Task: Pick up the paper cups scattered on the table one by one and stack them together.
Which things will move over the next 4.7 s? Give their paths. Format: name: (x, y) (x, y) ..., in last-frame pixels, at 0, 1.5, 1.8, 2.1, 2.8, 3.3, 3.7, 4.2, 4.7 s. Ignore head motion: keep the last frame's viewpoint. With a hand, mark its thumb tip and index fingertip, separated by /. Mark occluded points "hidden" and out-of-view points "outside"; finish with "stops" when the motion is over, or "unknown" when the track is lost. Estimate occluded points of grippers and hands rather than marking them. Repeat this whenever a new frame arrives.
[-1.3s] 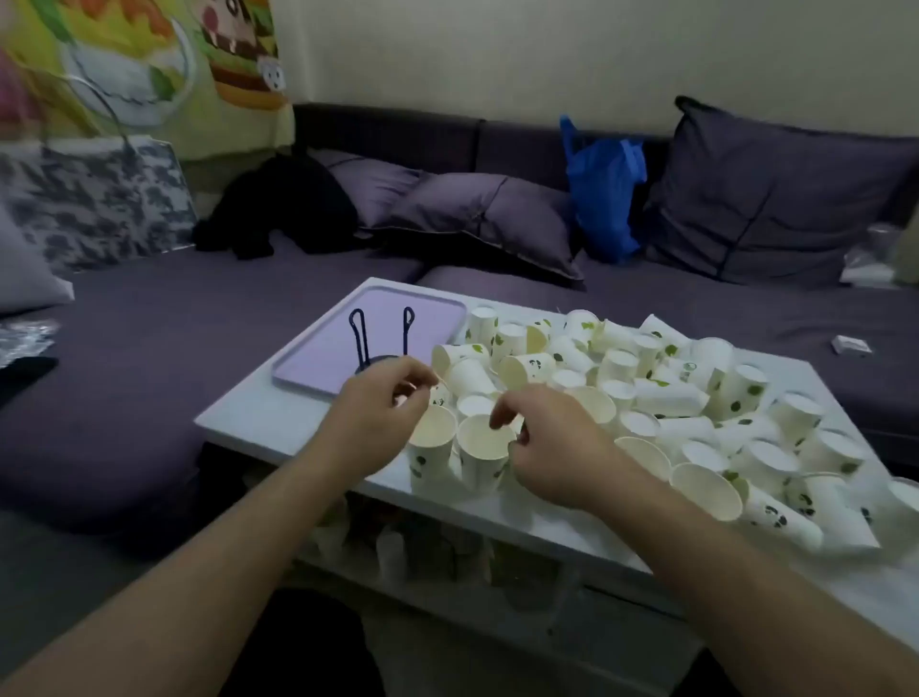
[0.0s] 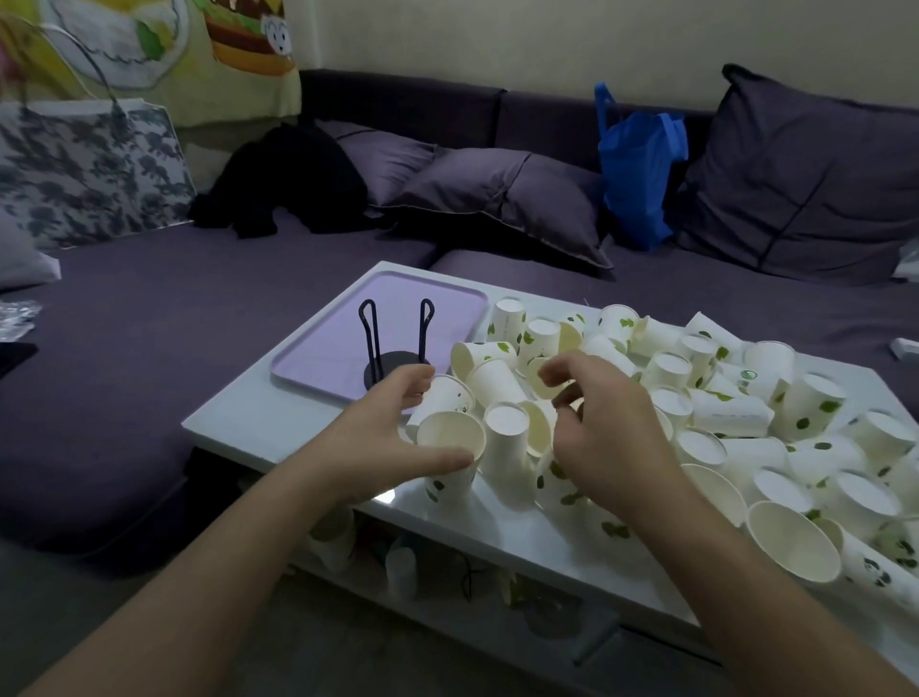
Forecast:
plain white paper cup: (504, 440) (430, 393) (448, 439) (451, 446) (451, 446) hidden hidden hidden hidden
printed paper cup: (442, 401) (442, 401) (442, 401) (442, 401) (450, 365) (457, 409) (454, 438) (454, 438) hidden
plain white paper cup: (497, 385) (497, 385) (497, 385) (497, 385) (497, 385) (497, 385) (497, 385) (486, 375) (457, 395)
left hand: (473, 455)/(440, 367) (448, 413)/(434, 340) (469, 434)/(451, 367) (439, 376)/(447, 345) (444, 359)/(430, 364) (462, 434)/(442, 417) (454, 393)/(442, 374) (442, 361)/(441, 366) (397, 348)/(426, 342)
right hand: (569, 409)/(540, 370) (518, 387)/(522, 347) (531, 401)/(530, 363) (564, 396)/(551, 366) (593, 396)/(583, 367) (589, 413)/(578, 384) (524, 391)/(533, 359) (492, 387)/(513, 351) (451, 425)/(469, 347)

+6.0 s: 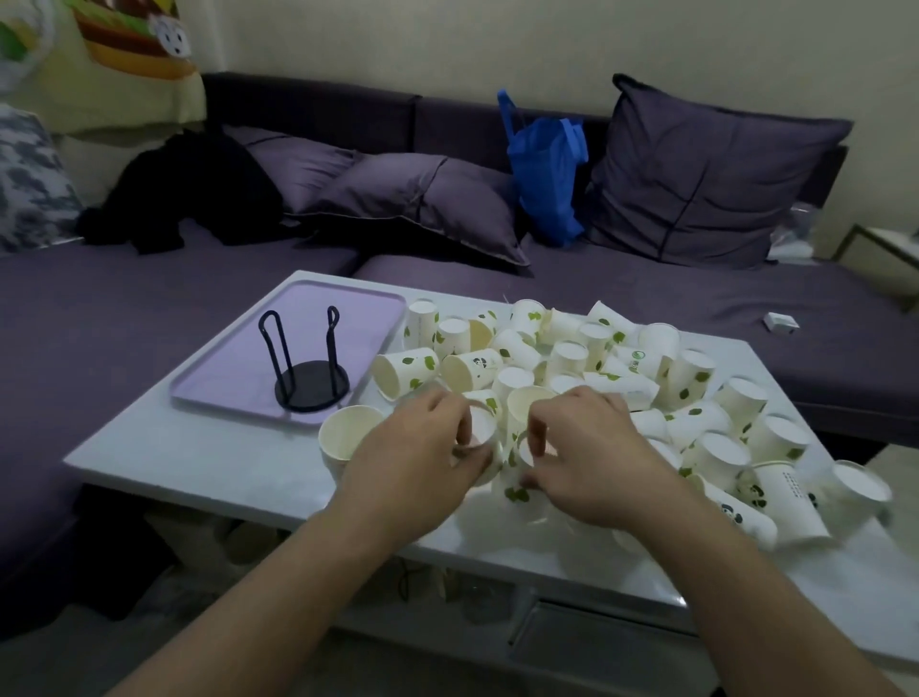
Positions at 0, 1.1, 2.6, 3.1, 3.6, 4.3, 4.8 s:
leaf-print paper cup: (475, 438) (315, 356) hidden hidden hidden hidden hidden
leaf-print paper cup: (526, 477) (434, 352) (348, 421) hidden hidden hidden hidden
leaf-print paper cup: (444, 417) (444, 417) (446, 433) (452, 385) (411, 370) (336, 371) (349, 420)
leaf-print paper cup: (530, 410) (530, 410) (530, 410) (529, 410) (528, 411) (494, 388) (381, 353)
left hand: (493, 442)/(466, 438) (328, 394)/(309, 347) (353, 434)/(357, 370) (470, 441)/(442, 342) (435, 420)/(402, 344) (368, 417)/(329, 350) (355, 485)/(336, 400)
right hand: (519, 466)/(530, 451) (409, 384)/(433, 339) (457, 452)/(426, 394) (452, 424)/(458, 336) (514, 416)/(546, 385) (492, 388)/(520, 339) (390, 368)/(426, 300)

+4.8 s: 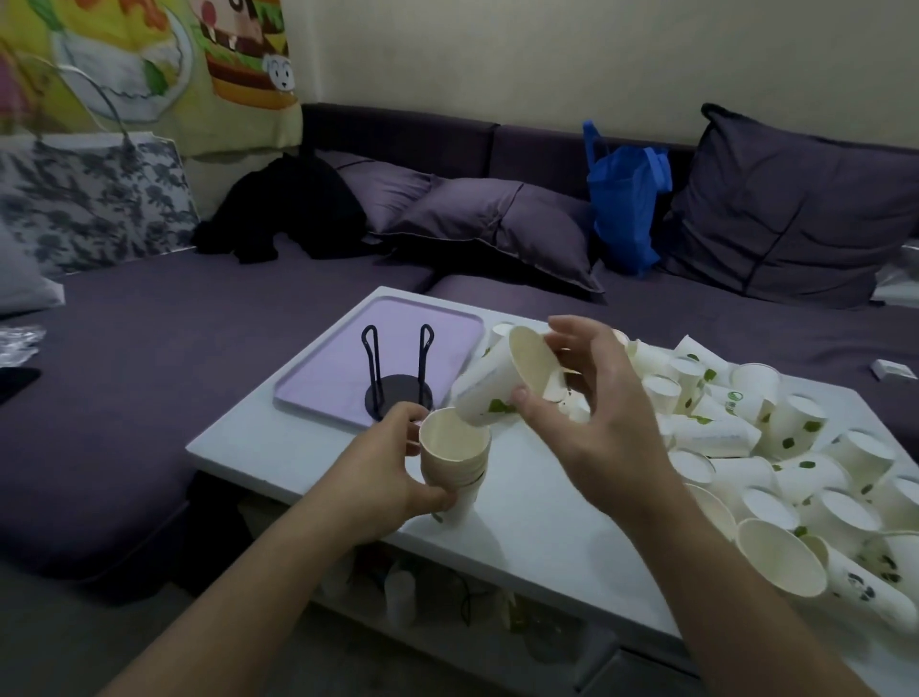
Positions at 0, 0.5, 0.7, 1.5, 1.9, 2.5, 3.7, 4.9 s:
leaf-print paper cup: (457, 503) (466, 478) (495, 469) (517, 462) stops
leaf-print paper cup: (507, 378) (472, 418) (499, 402) (522, 400) (522, 400) (522, 400) hidden hidden
green-logo paper cup: (697, 518) (697, 518) (697, 518) (690, 494) (669, 506) (686, 516) (517, 396) hidden
panda-print paper cup: (780, 560) (780, 560) (780, 560) hidden hidden (761, 556) (559, 358) (524, 391)
plain white paper cup: (691, 470) (691, 470) (691, 470) (691, 470) (691, 470) (691, 470) hidden (652, 483)
left hand: (457, 503)/(439, 417) (475, 478)/(460, 413) (493, 462)/(473, 413) (603, 523)/(606, 495) (678, 563)/(651, 482) (703, 557)/(668, 484) (534, 427)/(507, 369) (635, 514)/(615, 463)
right hand: (511, 393)/(548, 329) (482, 449)/(503, 356) (519, 451)/(535, 373) (666, 508)/(704, 519) (672, 516)/(669, 517) (740, 556)/(790, 534) (551, 369)/(569, 315) (692, 479)/(706, 488)

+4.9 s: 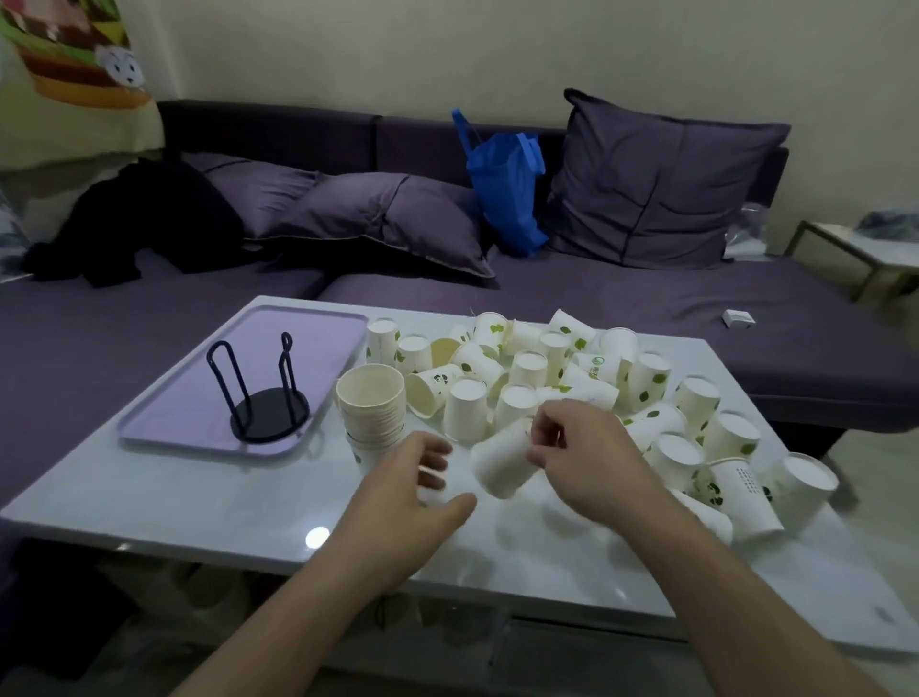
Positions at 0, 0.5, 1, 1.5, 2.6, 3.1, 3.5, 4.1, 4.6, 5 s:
plain white paper cup: (505, 458) (500, 459) (477, 455) (420, 433) (457, 473) (339, 342) (365, 377) (365, 377) (365, 377) hidden
plain white paper cup: hidden (605, 483) (559, 465) (527, 409) (594, 496) (584, 497) (557, 476) (496, 487) (447, 396) (353, 339)
white paper cup with small print: (582, 438) (582, 438) (582, 438) (582, 438) (582, 438) (582, 438) (582, 438) (570, 445) (559, 452) (544, 424)
left hand: (478, 493)/(461, 447) (510, 464)/(481, 411) (498, 471)/(459, 412) (441, 463)/(409, 406) (492, 503)/(456, 423) (374, 366)/(334, 307) (399, 415)/(345, 320) (511, 518)/(502, 445) (474, 445)/(439, 368) (383, 363)/(342, 319)
right hand: (537, 448)/(544, 455) (611, 455)/(629, 442) (575, 436)/(599, 423) (565, 423)/(533, 398) (605, 500)/(590, 461) (595, 500)/(577, 480) (552, 496)/(544, 465) (554, 428)/(545, 412) (560, 461)/(544, 415) (536, 452)/(537, 398)

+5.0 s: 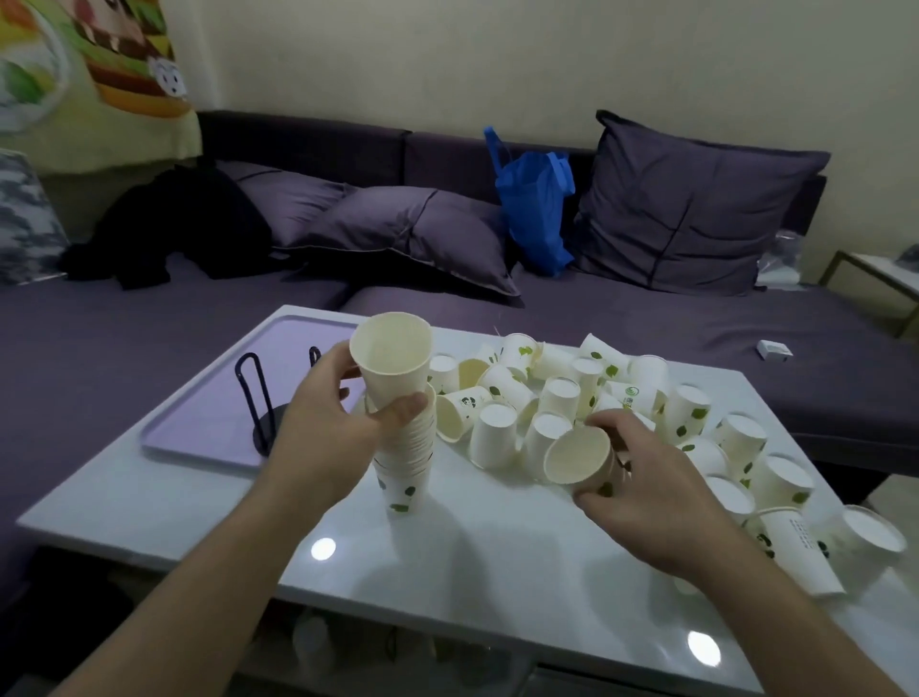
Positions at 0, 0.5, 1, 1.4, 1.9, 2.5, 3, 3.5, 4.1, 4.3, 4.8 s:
plain white paper cup: (392, 362) (398, 401) hidden hidden hidden hidden hidden hidden hidden hidden hidden
white paper cup with small print: (583, 460) (428, 339) (404, 386) (404, 386) (404, 386) (404, 386) hidden hidden hidden hidden hidden
leaf-print paper cup: hidden hidden (366, 414) (375, 401) (371, 369) (377, 321) (408, 375) hidden hidden hidden hidden
panda-print paper cup: (461, 412) (461, 412) (461, 412) (459, 414) (457, 429) (485, 353) (445, 300) (406, 376) stops
plain white paper cup: (494, 435) (494, 435) (494, 435) (494, 435) (494, 435) (494, 435) (494, 435) (494, 435) (506, 431) (508, 439) (526, 449)
plain white paper cup: (547, 441) (547, 441) (547, 441) (547, 441) (547, 441) (547, 441) (547, 441) (547, 441) (548, 444) (552, 449) (598, 425)
left hand: (425, 391)/(382, 341) (386, 471)/(366, 386) (342, 403)/(341, 388) (363, 407)/(383, 401) (337, 354)/(345, 359) (338, 295)/(356, 276) (366, 350)/(388, 347) (354, 336)/(366, 319) (517, 470)/(491, 391) (514, 459)/(507, 394) (547, 472)/(514, 408)
right hand: (578, 492)/(581, 434) (412, 360)/(440, 298) (458, 358)/(451, 334) (469, 429)/(439, 383) (458, 434)/(427, 393) (473, 375)/(492, 328) (439, 317)/(467, 273) (511, 336)/(501, 327) (557, 456)/(541, 400) (556, 460)/(545, 418) (600, 439)/(600, 406)

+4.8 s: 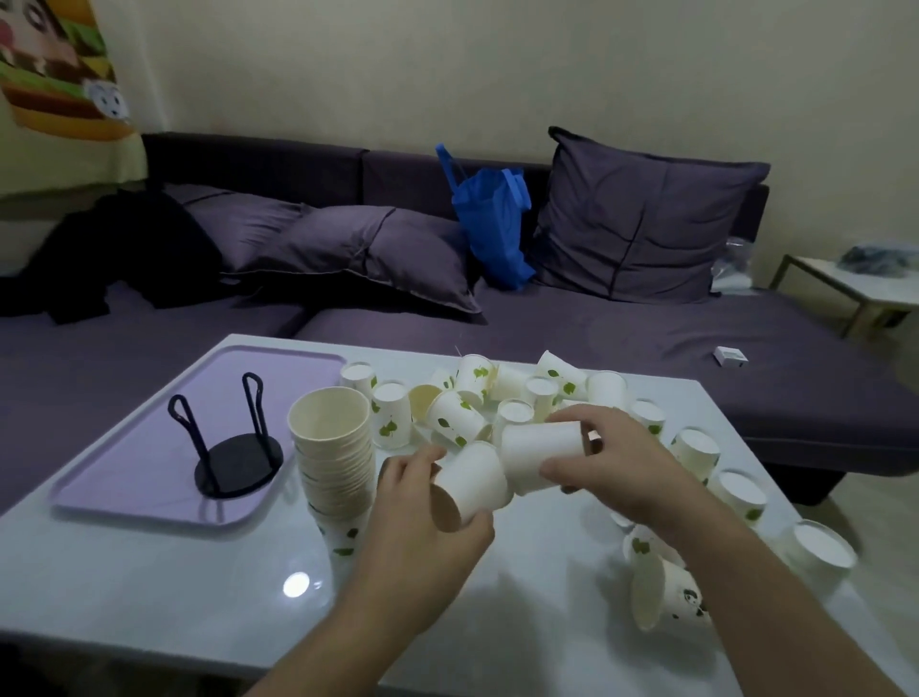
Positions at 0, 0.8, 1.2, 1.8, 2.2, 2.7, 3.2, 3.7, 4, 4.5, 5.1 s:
plain white paper cup: (470, 486) (311, 385) (336, 416) hidden hidden hidden hidden hidden hidden hidden hidden
plain white paper cup: (543, 456) (468, 389) (374, 338) (348, 383) (331, 412) (331, 412) (331, 412) (331, 412) (331, 412) hidden hidden
panda-print paper cup: (672, 596) (672, 596) (672, 596) (672, 596) (672, 596) (707, 604) (663, 647) (642, 644) (598, 577) (285, 358) (295, 408)
panda-print paper cup: (745, 573) (745, 573) (745, 573) (745, 573) (745, 573) (745, 573) (746, 563) (771, 635) (709, 625) (487, 434) (348, 339)
left hand: (487, 513)/(453, 444) (352, 420)/(301, 364) (349, 460)/(299, 384) (407, 490)/(377, 390) (575, 549)/(576, 508) (690, 620)/(670, 612) (675, 603)/(649, 602) (689, 639)/(621, 572) (628, 538)/(577, 479) (345, 362)/(273, 299) (361, 451)/(294, 356)
right hand: (543, 473)/(543, 435) (469, 423)/(477, 383) (350, 391)/(380, 329) (465, 436)/(462, 391) (692, 543)/(649, 507) (798, 564)/(761, 548) (757, 579)/(739, 502) (762, 656)/(758, 600) (680, 620)/(683, 572) (476, 452)/(498, 380) (327, 364)/(367, 287)

